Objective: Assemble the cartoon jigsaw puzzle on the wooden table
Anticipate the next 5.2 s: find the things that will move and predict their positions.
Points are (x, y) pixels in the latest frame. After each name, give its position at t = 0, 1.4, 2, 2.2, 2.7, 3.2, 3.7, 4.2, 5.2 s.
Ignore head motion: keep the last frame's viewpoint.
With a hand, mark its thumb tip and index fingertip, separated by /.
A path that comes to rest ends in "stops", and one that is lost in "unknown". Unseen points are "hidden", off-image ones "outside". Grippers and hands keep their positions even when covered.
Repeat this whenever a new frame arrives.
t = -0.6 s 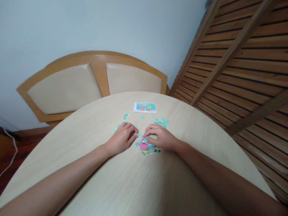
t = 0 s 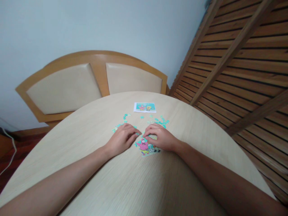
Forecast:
left hand: (138, 135)/(141, 135) (140, 137)/(140, 139) (139, 136)/(138, 139) (139, 137)/(137, 139) (138, 137)/(136, 140) (138, 138)/(138, 139) (138, 137)/(139, 138) (138, 138)/(140, 135) (137, 137)/(139, 132)
right hand: (145, 138)/(143, 138) (145, 142)/(141, 140) (145, 140)/(141, 140) (145, 140)/(141, 139) (145, 140)/(142, 140) (145, 141)/(140, 139) (145, 140)/(141, 139) (167, 113)/(164, 112) (161, 123)/(158, 118)

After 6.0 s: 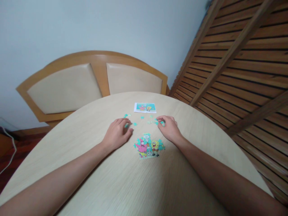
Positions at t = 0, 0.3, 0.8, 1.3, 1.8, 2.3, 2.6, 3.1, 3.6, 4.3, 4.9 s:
small turquoise puzzle piece: (135, 124) (135, 124) (134, 126) (134, 130) (135, 132) (137, 132) (141, 134) (149, 128) (147, 132) (146, 134) (146, 135)
left hand: (132, 129)/(131, 124) (125, 125)/(125, 120) (133, 132)/(136, 129) (133, 131)/(134, 129) (134, 133)/(137, 131) (137, 133)/(138, 132) (142, 135)/(139, 135) (145, 153)/(151, 147) (141, 149)/(146, 149) stops
right hand: (160, 123)/(156, 120) (153, 126)/(151, 125) (146, 137)/(144, 138) (147, 139)/(142, 139) (146, 140)/(142, 139) (145, 137)/(141, 137) (144, 135)/(142, 135) (150, 128)/(151, 129) (149, 132)/(146, 132) (147, 135)/(146, 136) (147, 136)/(147, 137)

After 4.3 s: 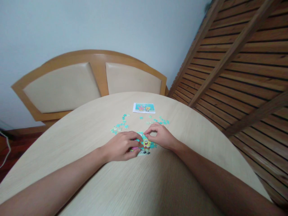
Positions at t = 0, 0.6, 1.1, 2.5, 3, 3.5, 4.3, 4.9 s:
partly assembled cartoon jigsaw puzzle: (144, 145) (143, 145) (141, 145) (138, 148) stops
small turquoise puzzle piece: hidden hidden hidden hidden hidden (115, 127) (116, 127) (123, 127)
left hand: (139, 150)/(144, 149) (139, 150)/(144, 148) (129, 126)/(131, 122) (120, 122)/(121, 119) (118, 122)/(118, 122) (114, 129)/(113, 126) (114, 129)/(114, 128) (122, 129)/(121, 127)
right hand: (146, 135)/(145, 136) (145, 136)/(146, 138) (145, 137)/(144, 137) (155, 125)/(155, 119) (152, 126)/(151, 121) (148, 132)/(145, 128) (143, 147)/(141, 139) (144, 147)/(141, 139)

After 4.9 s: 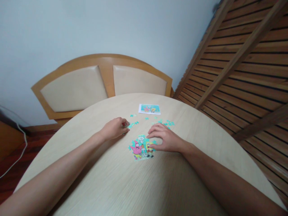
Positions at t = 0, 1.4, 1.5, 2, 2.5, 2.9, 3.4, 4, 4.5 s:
partly assembled cartoon jigsaw puzzle: (143, 148) (144, 149) (144, 148) (144, 145) (145, 144) (146, 145) (148, 144) (149, 145) (152, 141)
small turquoise puzzle piece: (129, 127) (151, 133) (151, 132) (151, 131) (151, 131) (152, 132) (152, 132) (145, 135) (142, 138)
left hand: (128, 129)/(127, 127) (144, 153)/(149, 145) (143, 151)/(149, 144) (143, 147)/(148, 143) (141, 143)/(145, 144) (140, 145)/(145, 146) (141, 146)/(146, 147) (144, 136)/(145, 136) (142, 138)/(144, 137)
right hand: (149, 147)/(147, 139) (153, 134)/(148, 129) (153, 134)/(148, 127) (153, 132)/(150, 125) (153, 134)/(149, 130) (153, 134)/(152, 131) (153, 133)/(152, 131) (146, 137)/(146, 136) (149, 141)/(148, 137)

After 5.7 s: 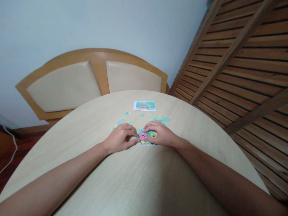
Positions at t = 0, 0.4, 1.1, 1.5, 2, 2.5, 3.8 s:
right hand: (145, 138)/(144, 134) (145, 138)/(144, 134) (145, 137)/(144, 134) (145, 138)/(144, 134) (145, 138)/(144, 134) (158, 121)/(153, 118) (152, 128)/(151, 125)

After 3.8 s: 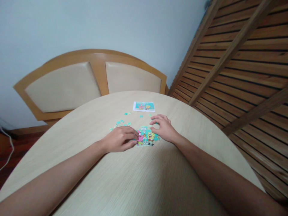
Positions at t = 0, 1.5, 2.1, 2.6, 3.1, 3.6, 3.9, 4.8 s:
partly assembled cartoon jigsaw puzzle: (145, 137) (140, 131) (140, 131) (140, 131) (141, 133) (142, 137) (143, 138) (147, 147)
small pale green puzzle piece: (151, 127) (149, 132) (148, 132) (148, 133) hidden hidden hidden hidden
left hand: (137, 143)/(140, 142) (137, 140)/(140, 138) (137, 140)/(140, 138) (136, 141)/(140, 138) (137, 143)/(141, 140) (136, 144)/(142, 143) (137, 144)/(142, 143) (140, 153)/(145, 154)
right hand: (151, 128)/(150, 126) (147, 132)/(150, 133) (147, 133)/(150, 134) (147, 133)/(150, 134) (163, 119)/(159, 114) (153, 124)/(150, 118) (153, 125)/(149, 118) (149, 127)/(146, 122)

